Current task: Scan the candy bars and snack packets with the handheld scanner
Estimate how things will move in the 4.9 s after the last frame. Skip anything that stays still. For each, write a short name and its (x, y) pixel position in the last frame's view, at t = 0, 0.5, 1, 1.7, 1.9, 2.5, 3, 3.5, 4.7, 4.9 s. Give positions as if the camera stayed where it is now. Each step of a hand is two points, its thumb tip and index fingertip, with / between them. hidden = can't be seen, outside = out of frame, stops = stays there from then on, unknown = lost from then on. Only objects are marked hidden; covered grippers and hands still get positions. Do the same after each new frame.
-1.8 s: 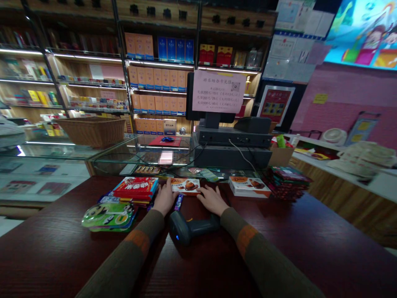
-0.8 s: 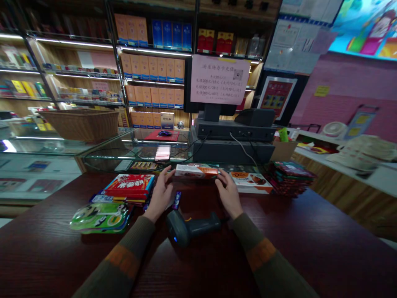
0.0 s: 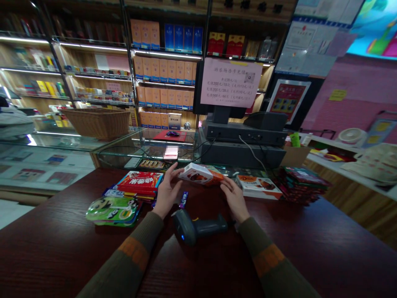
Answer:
white and orange snack box: (200, 175) (203, 175) (198, 175) (187, 175) (188, 175) (188, 175) (187, 178) (187, 179) (188, 177) (192, 176)
handheld barcode scanner: (196, 228) (196, 228) (196, 228) (196, 228) (196, 228) (208, 208) (211, 203) (213, 203) (201, 220) (201, 220)
left hand: (181, 182)/(177, 164) (181, 180)/(185, 174) (180, 180)/(181, 171) (179, 181)/(180, 180) (179, 182)/(180, 181) (179, 181)/(180, 181) (180, 182)/(182, 179) (178, 183)/(181, 180) (179, 181)/(181, 176) (179, 181)/(183, 176)
right hand: (221, 184)/(221, 175) (222, 184)/(223, 174) (218, 186)/(219, 175) (207, 236)/(200, 203) (208, 242)/(197, 212) (220, 217)/(211, 198) (223, 213)/(215, 197) (224, 214)/(216, 199) (216, 201)/(210, 191) (219, 190)/(216, 180)

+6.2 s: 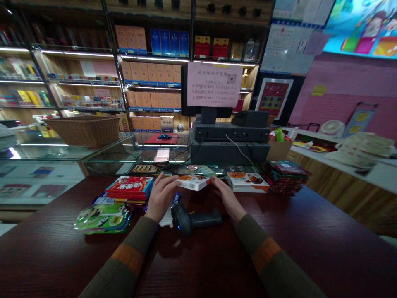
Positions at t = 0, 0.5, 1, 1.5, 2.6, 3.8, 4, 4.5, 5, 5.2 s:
white and orange snack box: (194, 181) (195, 175) (197, 175) (201, 177) (242, 176) (249, 176) stops
left hand: (174, 188)/(180, 183) (174, 184)/(179, 177) (175, 182)/(179, 179) (179, 180)/(181, 183) (226, 180)/(224, 180) (236, 180)/(233, 177) (236, 180)/(233, 177) (234, 180)/(229, 176) (220, 179)/(217, 175) (212, 177)/(210, 175)
right hand: (215, 180)/(211, 175) (217, 179)/(213, 175) (218, 180)/(216, 172) (224, 185)/(220, 173) (259, 193)/(257, 182) (274, 196)/(267, 182) (274, 197)/(268, 183) (273, 197)/(268, 182) (258, 194)/(252, 179) (249, 194)/(241, 179)

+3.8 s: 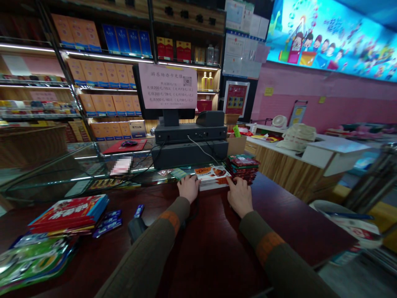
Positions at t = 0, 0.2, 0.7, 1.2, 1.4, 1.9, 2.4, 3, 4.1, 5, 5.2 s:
red snack box with blue ends: (70, 211) (70, 211) (70, 211) (70, 211) (70, 211) (70, 211) (70, 211) (85, 208) (100, 197) (142, 190) (142, 191)
red snack box with blue ends: (71, 226) (71, 226) (71, 226) (71, 226) (71, 226) (71, 226) (71, 226) (71, 226) (92, 212) (140, 199) (139, 199)
left hand: (199, 180)/(198, 178) (199, 180)/(198, 178) (197, 180)/(194, 177) (183, 182)/(181, 178) (174, 181)/(174, 180) (149, 186)/(153, 185) (121, 188)/(125, 187) (68, 197)/(72, 196) (81, 188)/(85, 191) (131, 185)/(127, 188) (133, 185)/(129, 186)
right hand: (233, 189)/(228, 177) (233, 190)/(228, 177) (232, 190)/(228, 176) (219, 190)/(213, 177) (211, 192)/(204, 179) (189, 194)/(181, 182) (160, 197)/(153, 186) (115, 207)/(112, 195) (103, 201)/(107, 196) (145, 187)/(145, 185) (144, 188)/(143, 185)

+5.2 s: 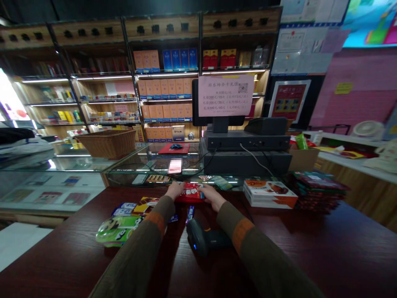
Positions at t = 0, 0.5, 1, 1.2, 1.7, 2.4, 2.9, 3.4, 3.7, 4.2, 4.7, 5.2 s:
red snack box with blue ends: (191, 192) (196, 191) (207, 192) (208, 192) (209, 197) (212, 188) (210, 196) (209, 195) (209, 195) (207, 193) (191, 183) (183, 183)
right hand: (196, 190)/(195, 187) (206, 188)/(204, 184) (221, 204)/(223, 182) (223, 207)/(223, 181) (226, 210)/(225, 187) (232, 187)/(226, 201) (229, 188)/(226, 205) (228, 190)/(226, 207) (227, 189)/(226, 208) (227, 193)/(223, 198) (218, 232)/(215, 215) (216, 251)/(208, 229)

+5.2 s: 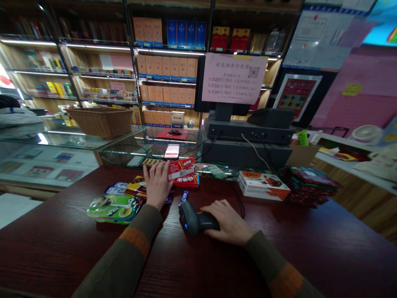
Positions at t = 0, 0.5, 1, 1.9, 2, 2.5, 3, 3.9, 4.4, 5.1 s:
handheld barcode scanner: (200, 220) (201, 206) (201, 209) (203, 218) stops
red snack box with blue ends: (179, 168) (178, 168) (178, 167) (184, 169) (187, 169) (198, 176) (200, 177) (203, 174) (208, 172) (208, 173)
left hand: (171, 179)/(169, 161) (170, 179)/(168, 162) (170, 179)/(168, 161) (174, 179)/(172, 161) (175, 179)/(175, 161) (183, 181)/(186, 166) (183, 181)/(188, 168) (186, 181)/(185, 166) (190, 180)/(191, 174) (189, 180)/(186, 177)
right hand: (206, 233)/(200, 213) (205, 217)/(202, 201) (205, 221)/(201, 197) (211, 201)/(206, 192) (214, 194)/(211, 185) (214, 187)/(216, 174) (217, 185)/(217, 174) (219, 184)/(220, 173) (224, 184)/(225, 176) (223, 185)/(224, 180)

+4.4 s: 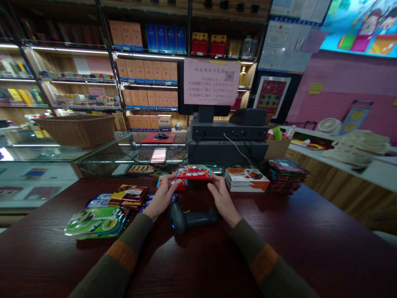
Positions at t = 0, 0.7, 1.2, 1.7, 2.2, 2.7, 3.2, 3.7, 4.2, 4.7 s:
red snack box with blue ends: (194, 173) (193, 174) (197, 172) (222, 169) (244, 175) (246, 176) stops
left hand: (177, 183)/(177, 177) (176, 183)/(172, 180) (179, 181)/(176, 179) (204, 175)/(204, 170) (227, 181)/(225, 164) (230, 182)/(224, 164) (233, 180)/(227, 163) (235, 182)/(231, 166) stops
right hand: (209, 183)/(210, 175) (209, 184)/(210, 179) (216, 181)/(214, 177) (244, 178)/(240, 176) (265, 182)/(261, 182) (266, 182)/(263, 181) (267, 178)/(266, 181) stops

